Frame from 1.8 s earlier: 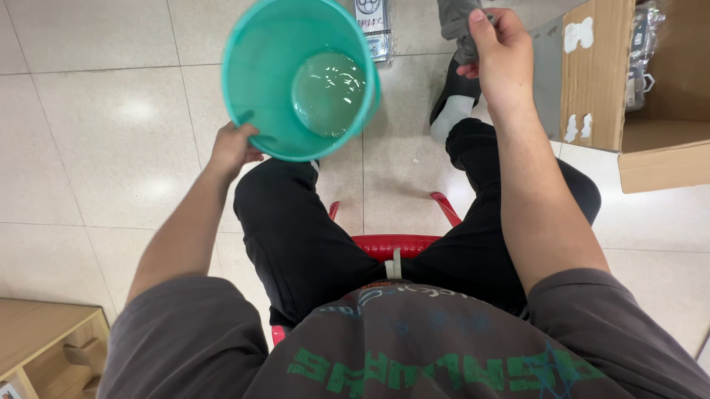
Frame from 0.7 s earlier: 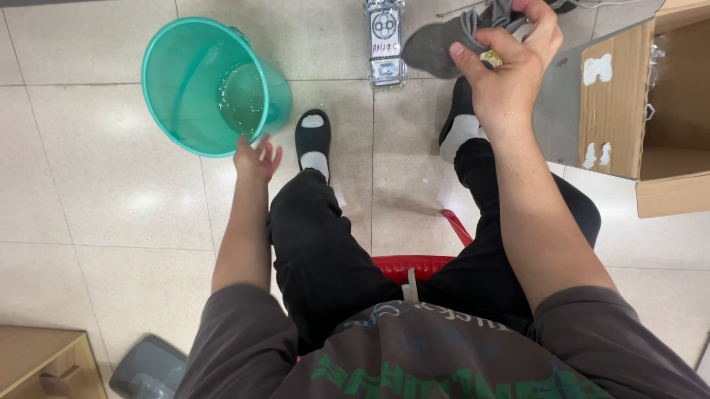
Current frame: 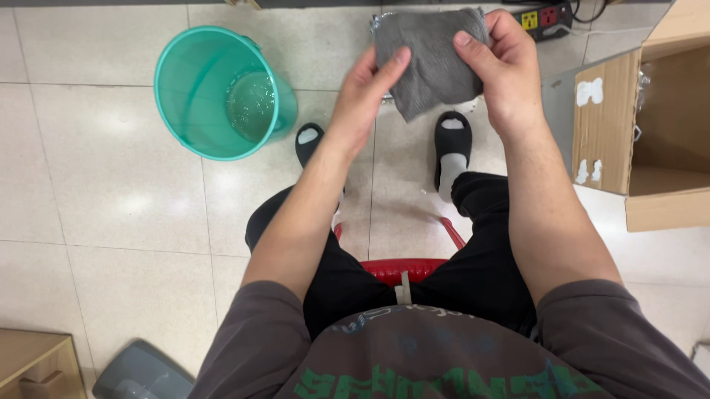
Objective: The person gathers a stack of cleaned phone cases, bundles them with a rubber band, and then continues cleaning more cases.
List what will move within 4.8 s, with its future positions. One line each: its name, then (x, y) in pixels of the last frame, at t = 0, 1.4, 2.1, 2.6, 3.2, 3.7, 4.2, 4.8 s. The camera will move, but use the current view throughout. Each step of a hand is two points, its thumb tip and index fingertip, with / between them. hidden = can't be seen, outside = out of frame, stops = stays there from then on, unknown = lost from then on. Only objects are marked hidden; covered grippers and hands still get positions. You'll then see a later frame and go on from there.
gray cleaning cloth: (430, 60) (451, 77) (450, 75) (461, 68) (487, 85) (445, 75) (455, 64) (446, 74)
left hand: (405, 59)/(413, 46) (448, 78)/(442, 85) (420, 68)/(424, 63) (425, 68)/(424, 57) (441, 82)/(456, 66) (422, 57)/(411, 37) (418, 64)/(398, 11) (411, 76)/(377, 20)
right hand: (463, 41)/(478, 50) (459, 89)/(468, 80) (483, 79)/(487, 63) (510, 54)/(520, 48) (539, 39)/(547, 30) (508, 57)/(500, 55) (508, 52)/(520, 17) (479, 71)/(506, 16)

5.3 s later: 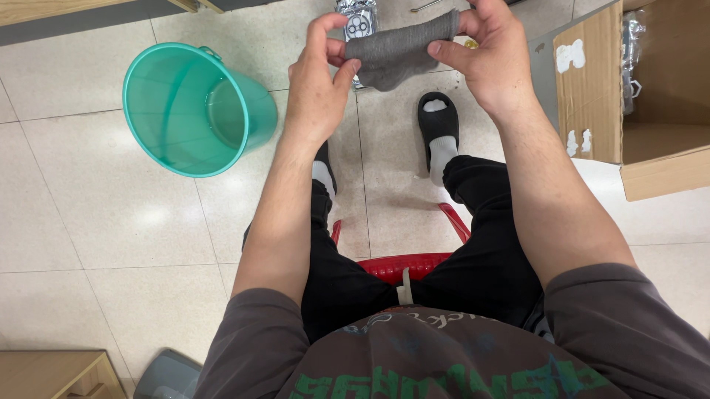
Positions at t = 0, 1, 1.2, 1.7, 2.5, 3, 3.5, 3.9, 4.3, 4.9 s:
gray cleaning cloth: (399, 51) (405, 42) (405, 44) (417, 69) (396, 58) (403, 64) (403, 60) (410, 57) (412, 77) (400, 69)
left hand: (358, 72)/(348, 28) (357, 51)/(359, 43) (357, 50)/(354, 43) (371, 56)/(378, 48) (369, 54)/(356, 26) (358, 49)/(352, 21) (366, 77)/(350, 46) (352, 52)/(348, 41) (385, 70)/(395, 69) (395, 68)/(387, 44)
right hand: (431, 55)/(443, 0) (446, 36)/(458, 30) (452, 22)/(458, 22) (454, 12)/(445, 19) (433, 60)/(431, 16) (444, 58)/(441, 18) (457, 82)/(451, 10) (461, 40)/(456, 36) (449, 43)/(438, 46) (432, 33)/(372, 48)

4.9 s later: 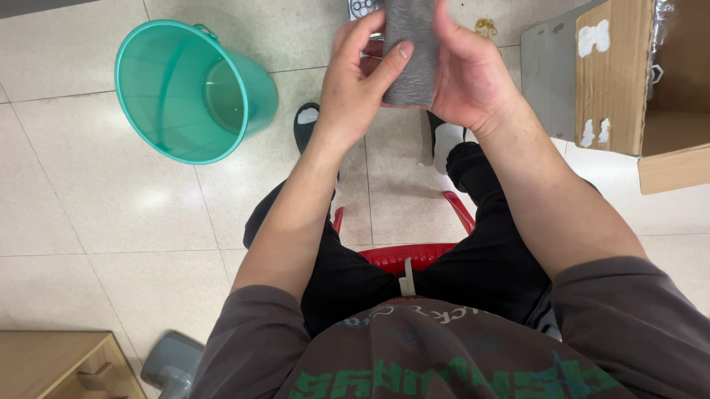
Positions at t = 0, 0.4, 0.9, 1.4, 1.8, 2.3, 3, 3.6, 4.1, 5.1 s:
gray cleaning cloth: (410, 53) (440, 36) (457, 37) (481, 65) (466, 52) (469, 49) (400, 207) (397, 200) (370, 265) (368, 219)
phone case in shiny plastic packaging: (366, 20) (366, 20) (366, 20) (363, 6) (358, 12) (362, 122) (356, 334) (351, 328) (308, 296) (290, 324)
left hand: (405, 52)/(397, 24) (379, 35)/(382, 18) (379, 31)/(359, 44) (375, 48)/(347, 47) (366, 46)/(353, 45) (387, 118)/(386, 78) (362, 195)/(386, 183) (359, 193)/(392, 188) (335, 186)/(362, 162) (320, 192)/(357, 161)
right hand: (449, 13)/(380, 29) (457, 10)/outside (455, 45)/(471, 12) (480, 73)/(489, 45) (464, 58)/(475, 30) (464, 78)/(473, 30) (420, 231)/(384, 231) (415, 212)/(380, 204) (392, 278)/(351, 273) (382, 242)/(359, 214)

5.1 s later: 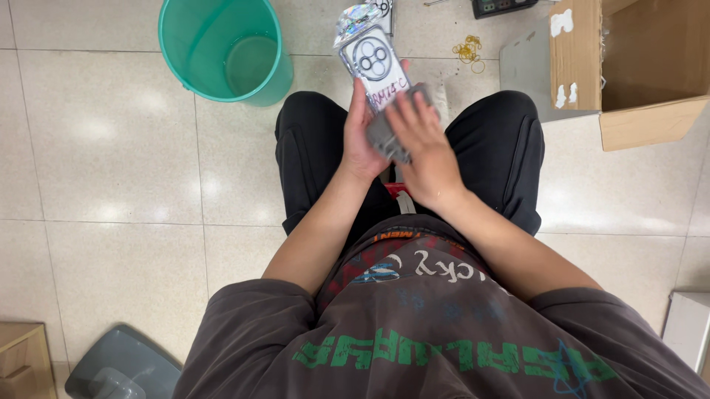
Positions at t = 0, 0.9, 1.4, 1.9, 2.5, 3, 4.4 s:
gray cleaning cloth: (395, 125) (398, 112) (422, 69) (393, 111) (379, 137) (405, 70) (426, 86)
phone case in shiny plastic packaging: (377, 78) (409, 94) (406, 105) (414, 98) (405, 111) (398, 127) (406, 133)
left hand: (360, 86)/(395, 63) (385, 92)/(417, 98) (380, 98)/(430, 93) (363, 96)/(427, 97) (341, 93)/(393, 72) (346, 94)/(399, 77) (380, 99)/(416, 90)
right hand: (402, 157)/(391, 112) (452, 127)/(426, 94) (397, 118)/(418, 59) (392, 183)/(385, 124) (382, 201)/(370, 153) (395, 116)/(402, 71) (434, 116)/(436, 75)

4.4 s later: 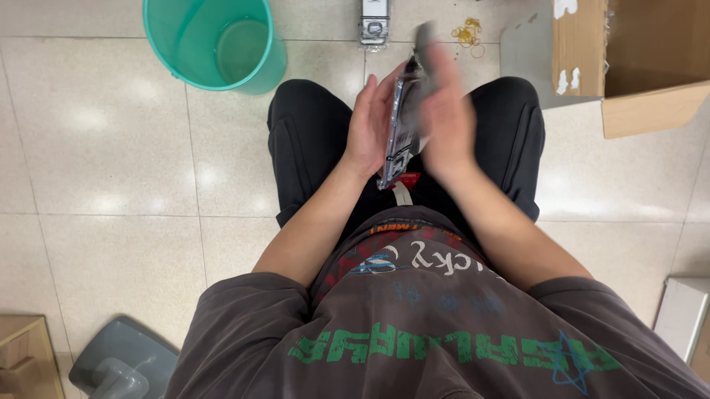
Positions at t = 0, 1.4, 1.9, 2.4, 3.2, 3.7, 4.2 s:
gray cleaning cloth: (422, 72) (419, 94) (440, 72) (385, 169) (379, 168) (431, 66) (425, 83)
phone case in shiny plastic packaging: (402, 122) (399, 121) (392, 130) (380, 119) (380, 116) (388, 127) (402, 119)
left hand: (374, 86)/(412, 76) (397, 88)/(391, 75) (389, 83)/(395, 97) (373, 81)/(378, 116) (375, 77)/(381, 112) (369, 78)/(410, 94) (377, 88)/(408, 80)
right hand: (430, 103)/(432, 60) (427, 95)/(420, 81) (456, 103)/(459, 61) (396, 194)/(377, 177) (399, 185)/(371, 180) (449, 68)/(434, 60) (434, 109)/(437, 74)

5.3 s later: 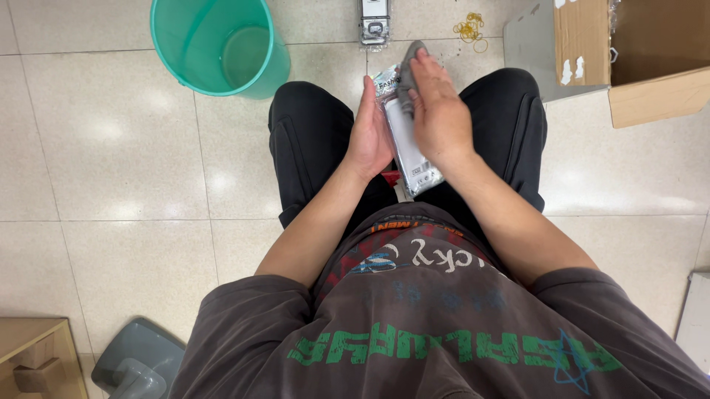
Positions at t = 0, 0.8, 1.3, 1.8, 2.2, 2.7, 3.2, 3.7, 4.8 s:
gray cleaning cloth: (410, 73) (453, 72) (416, 85) (391, 107) (420, 82) (404, 84) (398, 114) (380, 150) (385, 67)
phone case in shiny plastic packaging: (407, 133) (407, 128) (403, 124) (396, 107) (402, 112) (390, 106) (399, 104) (384, 98) (394, 113)
left hand: (369, 84)/(416, 76) (373, 85)/(417, 80) (369, 85)/(414, 80) (366, 89)/(408, 95) (381, 92)/(420, 85) (367, 84)/(409, 77) (380, 82)/(421, 82) (348, 79)/(402, 68) (358, 76)/(408, 77)
right hand: (417, 102)/(413, 69) (463, 82)/(462, 55) (413, 103)/(416, 74) (387, 137)/(384, 108) (420, 107)/(420, 73) (407, 106)/(402, 74) (404, 148)/(384, 125) (397, 180)/(369, 162) (394, 83)/(379, 53)

